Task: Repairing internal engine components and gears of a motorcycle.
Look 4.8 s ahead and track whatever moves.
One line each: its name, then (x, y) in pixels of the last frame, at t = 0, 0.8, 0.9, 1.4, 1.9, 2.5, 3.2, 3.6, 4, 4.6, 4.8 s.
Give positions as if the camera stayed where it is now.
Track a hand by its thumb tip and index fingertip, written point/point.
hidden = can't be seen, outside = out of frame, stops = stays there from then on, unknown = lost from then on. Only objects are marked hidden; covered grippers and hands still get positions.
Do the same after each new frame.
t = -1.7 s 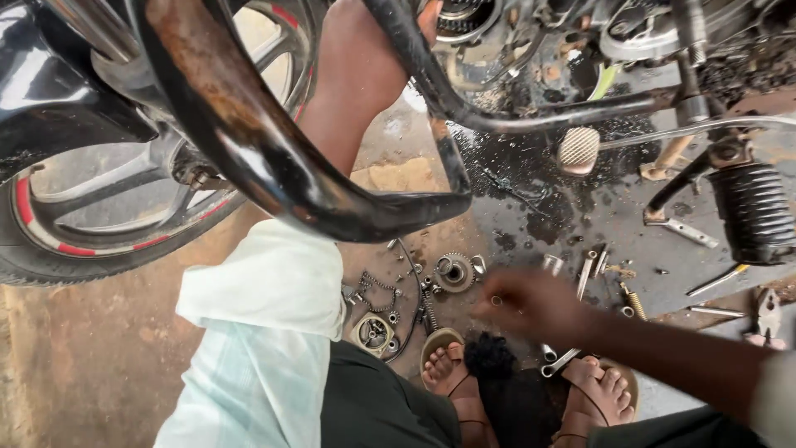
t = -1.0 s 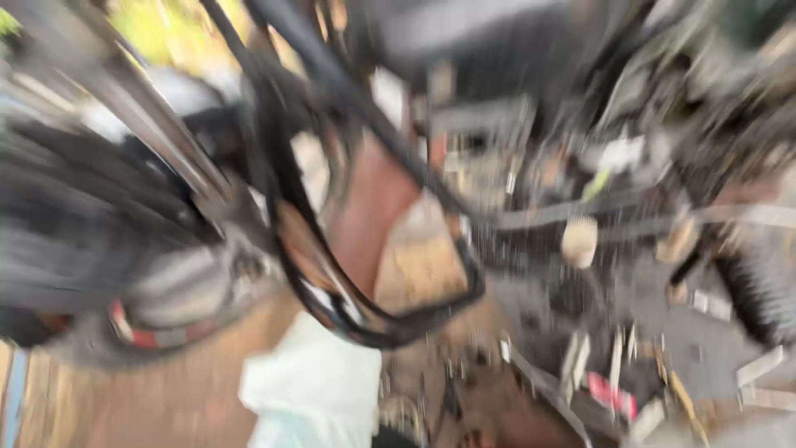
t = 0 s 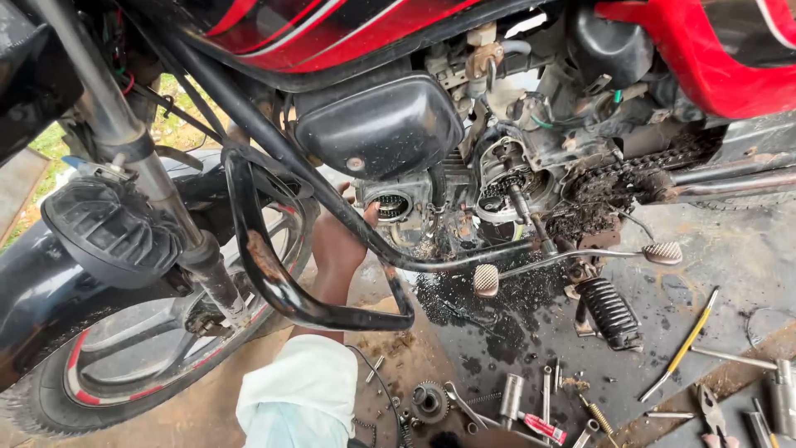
small metal bolt: hidden hidden hidden (419, 258) (463, 206) (455, 210) (469, 209) (471, 211) (462, 212) (455, 206) (454, 217)
left hand: (378, 208)/(344, 183) (382, 206)/(347, 187) (379, 214)/(349, 198) (456, 352)/(452, 327) (412, 211)/(393, 196) (417, 209)/(417, 209) (429, 214)/(423, 217) (432, 217)/(422, 214) (426, 210)/(422, 213) (424, 203)/(424, 209) (423, 209)/(428, 209)
right hand: (488, 444)/(490, 437) (413, 255)/(410, 203) (417, 257)/(413, 202) (435, 260)/(427, 247) (459, 222)/(474, 191) (462, 211)/(462, 205) (467, 217)/(467, 208) (473, 217)/(474, 195) (474, 219)/(475, 189) (468, 204)/(468, 185) (467, 209)/(470, 196)

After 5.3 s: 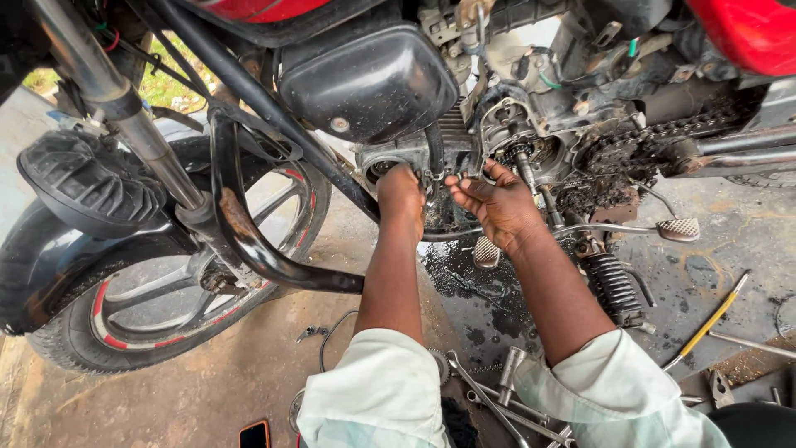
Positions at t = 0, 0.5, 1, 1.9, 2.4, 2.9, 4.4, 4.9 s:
left hand: (410, 171)/(414, 177) (417, 179)/(424, 181) (417, 172)/(421, 181) (416, 185)/(413, 182) (420, 182)/(425, 188) (409, 160)/(413, 182) (407, 145)/(414, 175) (413, 131)/(426, 173)
right hand: (466, 178)/(474, 163) (460, 176)/(470, 159) (462, 175)/(471, 165) (461, 171)/(473, 161) (459, 174)/(468, 162) (456, 175)/(466, 164) (465, 165)/(467, 161) (464, 162)/(470, 156)

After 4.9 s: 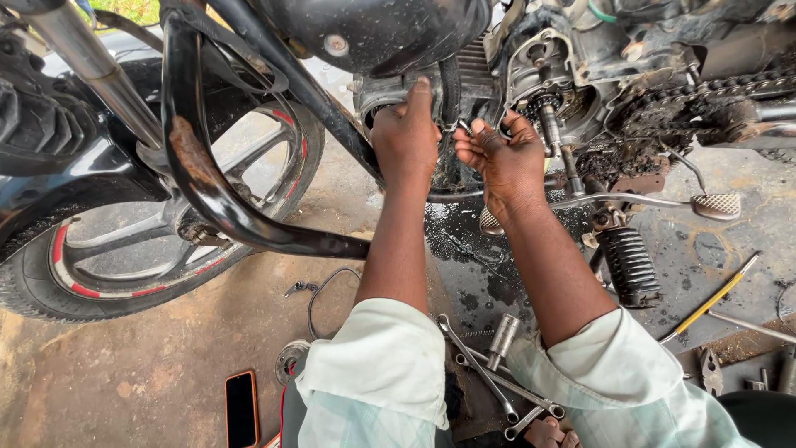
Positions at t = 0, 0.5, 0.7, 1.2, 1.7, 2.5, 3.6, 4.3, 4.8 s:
small metal bolt: (465, 127) (467, 135) (465, 139) (470, 146) (471, 147) (464, 143) stops
left hand: (421, 80)/(434, 133) (428, 77)/(430, 139) (419, 83)/(433, 140) (411, 97)/(421, 142) (430, 112)/(425, 131) (433, 115)/(428, 130) (430, 112)/(434, 133) (435, 110)/(430, 126) (426, 108)/(427, 127)
right hand: (477, 123)/(485, 116) (479, 129)/(483, 124) (478, 133)/(484, 125) (480, 143)/(480, 125) (483, 142)/(482, 132) (472, 135)/(470, 133) (478, 134)/(475, 126) (477, 141)/(475, 137) (475, 137)/(475, 125)

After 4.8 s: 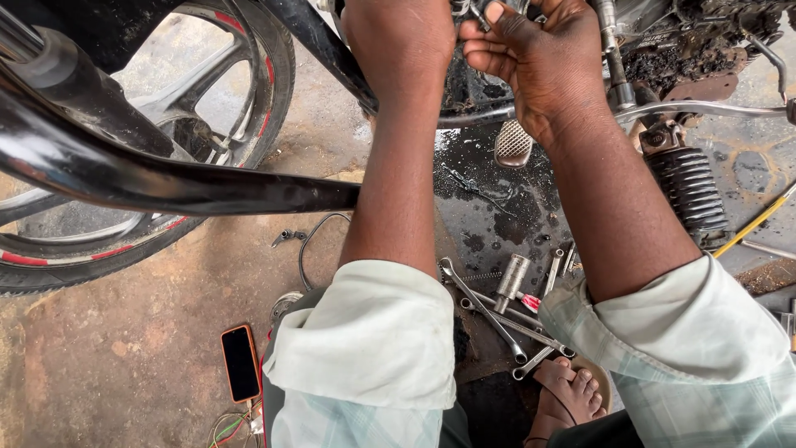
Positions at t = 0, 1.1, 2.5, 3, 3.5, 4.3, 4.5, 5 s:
left hand: outside/(422, 3) outside/(431, 1) outside/(430, 4) outside/(435, 5) outside/(441, 13) outside/(444, 6) outside/(439, 10) outside/(428, 12)
right hand: (494, 7)/outside (500, 7)/outside (502, 17)/outside (508, 3)/outside (510, 10)/outside (493, 7)/outside (490, 7)/outside (490, 25)/(506, 1)

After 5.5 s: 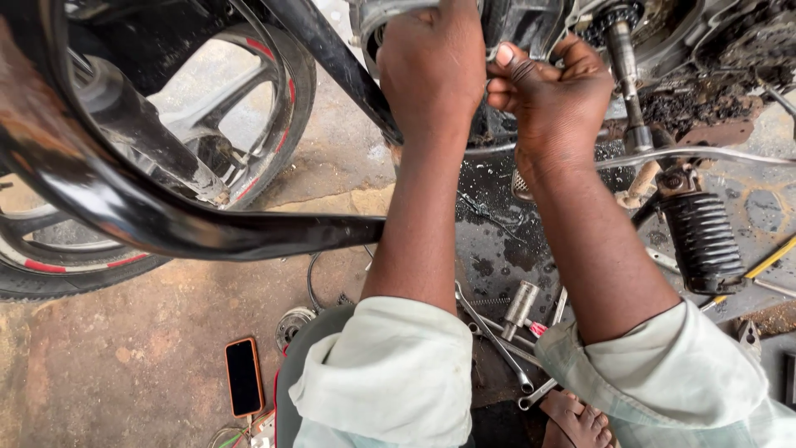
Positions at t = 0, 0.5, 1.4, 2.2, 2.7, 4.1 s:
small metal bolt: (490, 57) (491, 67) (493, 76) hidden hidden hidden
left hand: outside/(463, 61) outside/(466, 64) (452, 5)/(467, 70) (449, 28)/(465, 78) (465, 22)/(476, 69) (453, 35)/(478, 67)
right hand: (505, 45)/(525, 44) (517, 61)/(529, 46) (499, 75)/(509, 60) (506, 75)/(511, 66) (510, 71)/(512, 80) (513, 71)/(512, 91)

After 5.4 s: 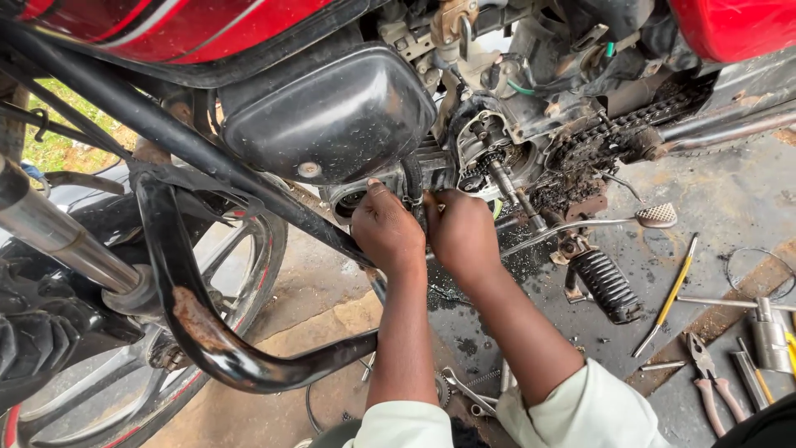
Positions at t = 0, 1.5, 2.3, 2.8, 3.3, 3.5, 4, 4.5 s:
left hand: (371, 178)/(403, 211) (376, 179)/(402, 209) (361, 179)/(384, 214) (384, 183)/(407, 222) (391, 187)/(405, 223) (395, 182)/(402, 223) (439, 232)/(434, 242) (423, 444)/(394, 394)
right hand: (428, 195)/(434, 208) (428, 199)/(433, 203) (467, 227)/(472, 196) (445, 212)/(457, 170) (446, 205)/(453, 175) (445, 206)/(465, 167) (449, 209)/(471, 165) outside/(469, 444)

